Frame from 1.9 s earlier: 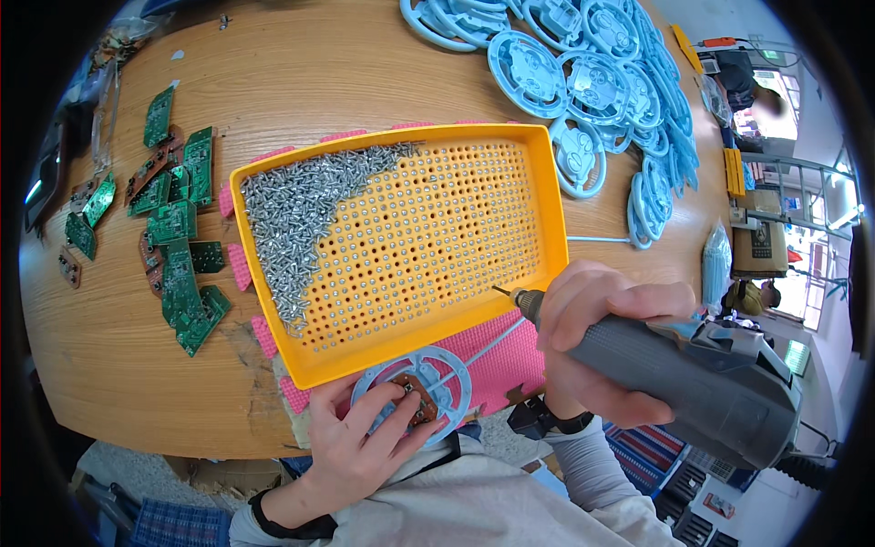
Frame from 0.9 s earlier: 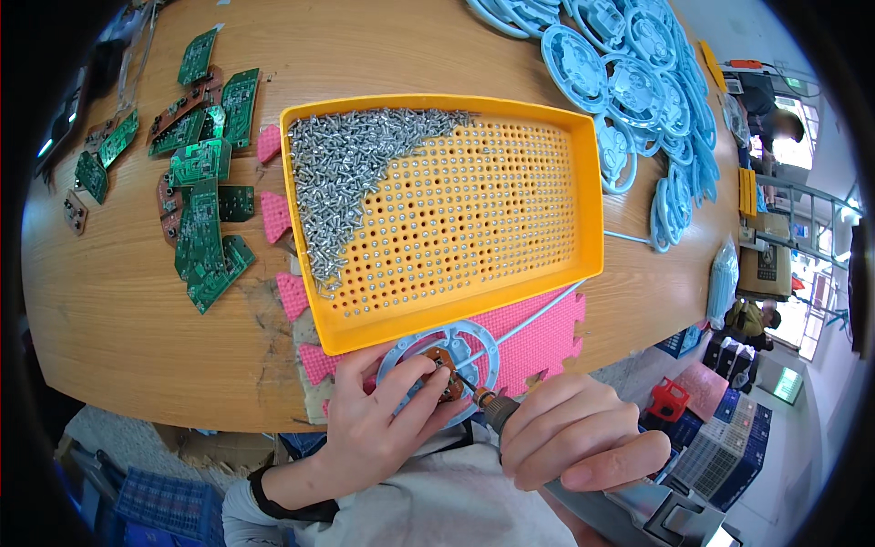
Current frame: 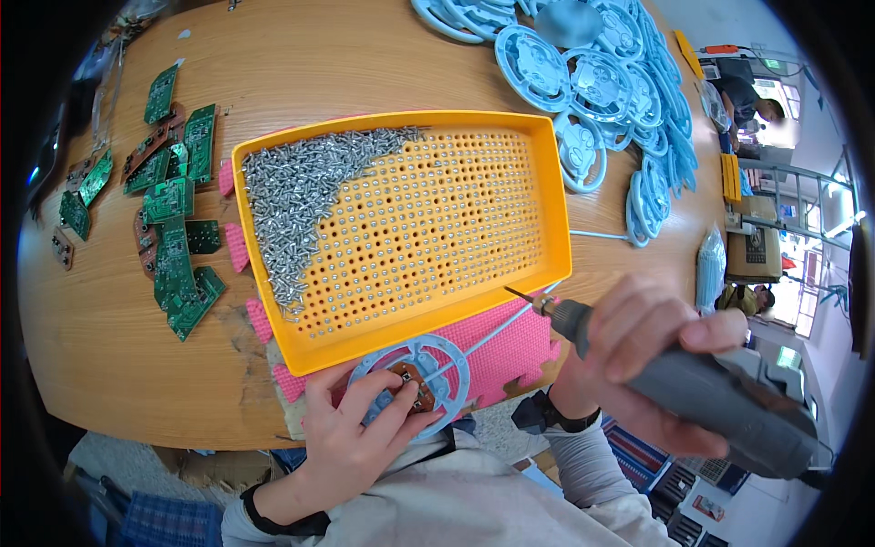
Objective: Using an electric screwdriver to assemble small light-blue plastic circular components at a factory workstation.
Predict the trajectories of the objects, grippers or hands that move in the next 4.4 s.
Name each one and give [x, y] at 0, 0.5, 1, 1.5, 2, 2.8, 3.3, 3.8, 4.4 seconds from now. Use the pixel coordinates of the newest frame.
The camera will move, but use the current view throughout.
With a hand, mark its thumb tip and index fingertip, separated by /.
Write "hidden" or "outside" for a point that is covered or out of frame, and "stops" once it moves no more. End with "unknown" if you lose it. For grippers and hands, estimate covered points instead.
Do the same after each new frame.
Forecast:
gray electric screwdriver: [684, 386] [670, 359] [670, 446] [551, 541] [521, 531] [680, 380] [672, 361] [699, 397] [555, 532]
right hand: [707, 480]/[702, 342] [667, 446]/[644, 295] [689, 539]/[717, 437] outside/[513, 538] [473, 537]/[485, 530] [692, 461]/[686, 320] [674, 436]/[654, 291] [710, 483]/[710, 356] [510, 533]/[528, 521]

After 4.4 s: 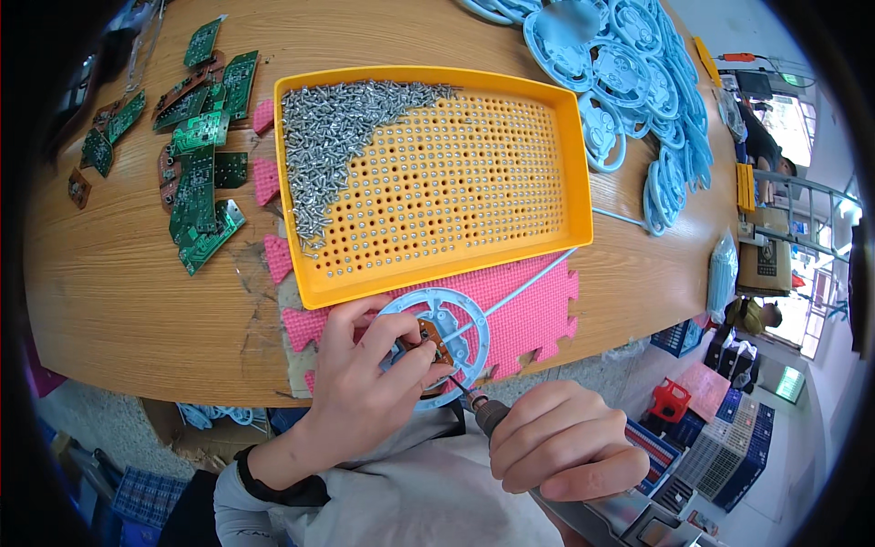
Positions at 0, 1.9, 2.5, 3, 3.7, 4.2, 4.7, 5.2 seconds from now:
gray electric screwdriver: [581, 499] [700, 295] [669, 447] [603, 466] [595, 474] [628, 454] [745, 439] [693, 292]
light-blue wheel base with antenna and circuit board: [431, 346] [429, 350] [430, 349] [430, 347] [434, 344] [439, 360] [448, 352] [422, 355]
left hand: [437, 373]/[430, 352] [427, 379]/[423, 355] [432, 376]/[427, 350] [436, 378]/[428, 350] [435, 375]/[429, 352] [442, 382]/[444, 363] [447, 372]/[446, 354] [419, 376]/[416, 354]
right hand: [530, 501]/[551, 484] [684, 392]/[678, 224] [677, 513]/[686, 420] [496, 475]/[522, 435] [469, 461]/[475, 425] [572, 523]/[485, 414] [653, 468]/[576, 391] [661, 196]/[618, 146]

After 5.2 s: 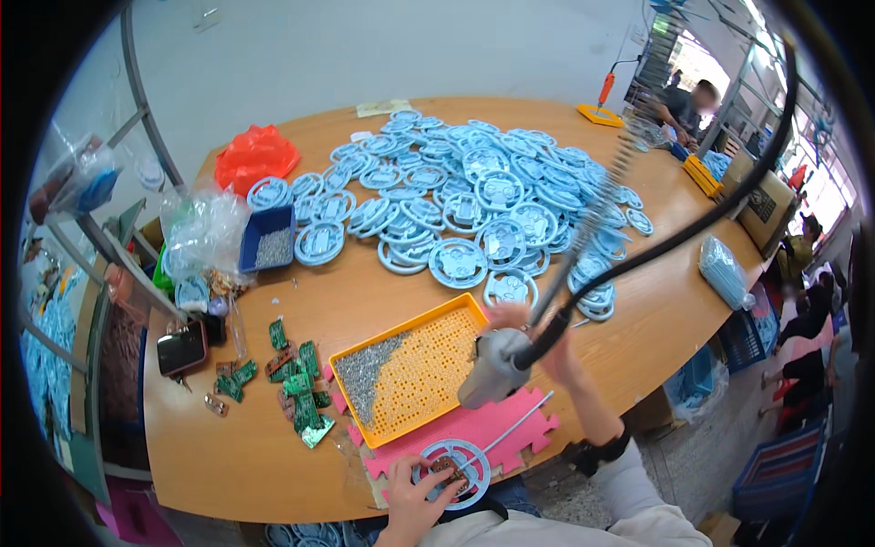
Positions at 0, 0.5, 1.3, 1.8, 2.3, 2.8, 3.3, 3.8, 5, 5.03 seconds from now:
light-blue wheel base with antenna and circuit board: [453, 473] [430, 468] [427, 461] [427, 461] [437, 469] stops
light-blue steering wheel cover: [502, 241] [503, 250] [451, 492] [450, 463] [433, 467] stops
left hand: [457, 487]/[447, 473] [440, 480]/[427, 467] [428, 486]/[448, 459] [402, 496]/[399, 479] [414, 491]/[405, 459] [412, 491]/[407, 458] [411, 486]/[413, 460] stops
right hand: [512, 323]/[491, 310] [514, 245]/[528, 234] [463, 535]/[446, 514] [470, 493]/[434, 462] [461, 490]/[419, 468] stops

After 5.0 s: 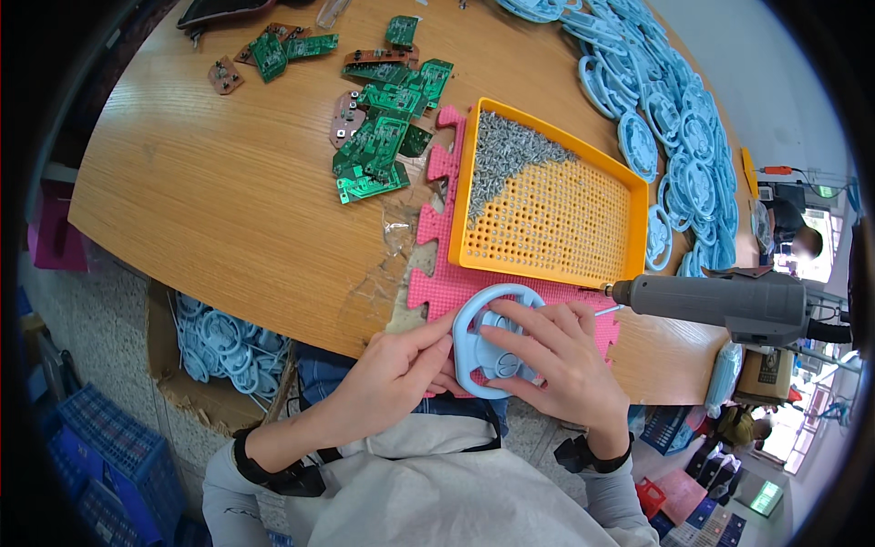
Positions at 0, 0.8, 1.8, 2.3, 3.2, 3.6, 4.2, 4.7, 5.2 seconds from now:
gray electric screwdriver: [715, 302] [715, 302] [715, 302] [715, 302] [735, 317] [717, 309] [729, 332] [700, 361] [686, 350]
light-blue wheel base with antenna and circuit board: [498, 345] [496, 362] [509, 393] [551, 398] [521, 344] [521, 347] stops
light-blue steering wheel cover: [500, 341] [499, 357] [511, 386] [550, 402] [520, 348] [520, 351] stops
left hand: [444, 341]/[470, 317] [477, 373]/[482, 332] [497, 405]/[521, 350] [546, 427]/[581, 408] [508, 387]/[560, 369] [511, 389]/[557, 370] [510, 390]/[557, 373] [504, 399]/[545, 379] [504, 398]/[540, 381]
right hand: [502, 384]/[491, 332] [459, 400]/[467, 306] [529, 408]/[525, 362] [618, 401]/[623, 338] [740, 375]/[713, 272] [702, 385]/[693, 261] [755, 403]/[740, 300] [647, 369]/[656, 348] [662, 355]/[648, 342]

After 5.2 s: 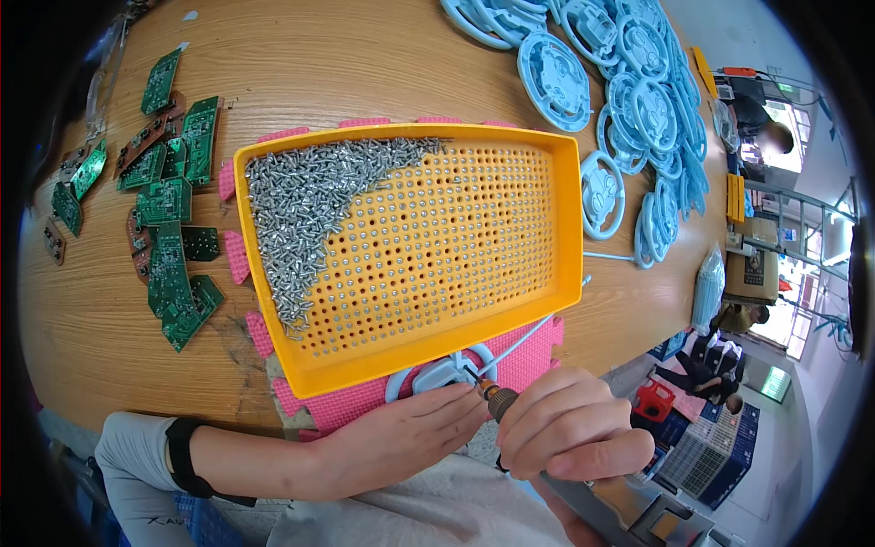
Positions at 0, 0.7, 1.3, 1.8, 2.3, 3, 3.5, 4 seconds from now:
gray electric screwdriver: [602, 485] [669, 419] [651, 410] [671, 493] [611, 502] [598, 493] [673, 423] [663, 396]
right hand: [564, 491]/[550, 466] [664, 515]/[674, 371] [626, 510]/[639, 347] [653, 510]/[690, 479] [559, 506]/[579, 489] [538, 495]/[547, 491] [678, 478]/[685, 379] [648, 491]/[652, 331]

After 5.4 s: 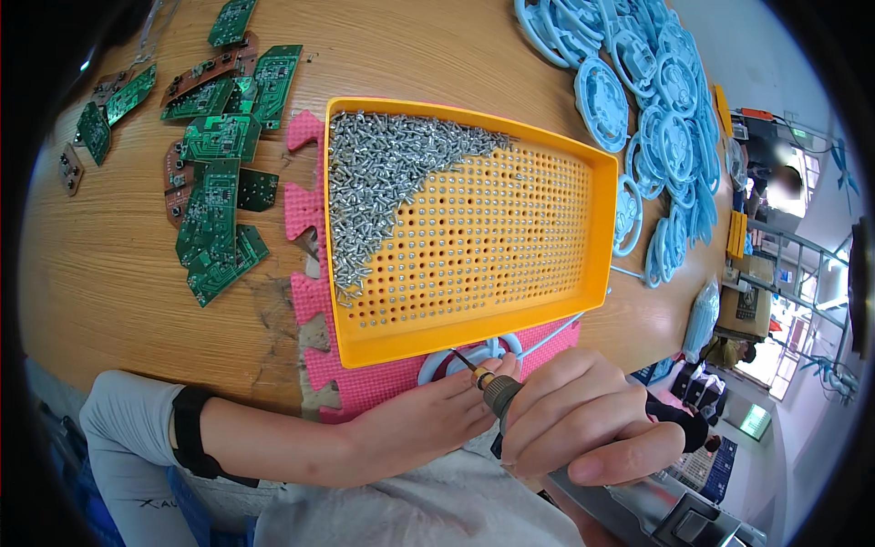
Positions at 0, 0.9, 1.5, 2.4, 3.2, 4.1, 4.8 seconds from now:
gray electric screwdriver: [615, 485] [582, 485] [685, 427] [680, 459] [536, 527] [685, 426] [682, 420]
left hand: [457, 427]/[486, 393] [461, 422]/[502, 385] [461, 422]/[498, 390] [457, 433]/[497, 398] [465, 429]/[504, 397] [470, 416]/[487, 400] [474, 410]/[501, 396]
right hand: [539, 489]/[579, 464] outside/[551, 465] [690, 513]/[697, 412] [675, 546]/[711, 437] [508, 529]/[509, 516] [678, 510]/[697, 386] [650, 496]/[655, 357]

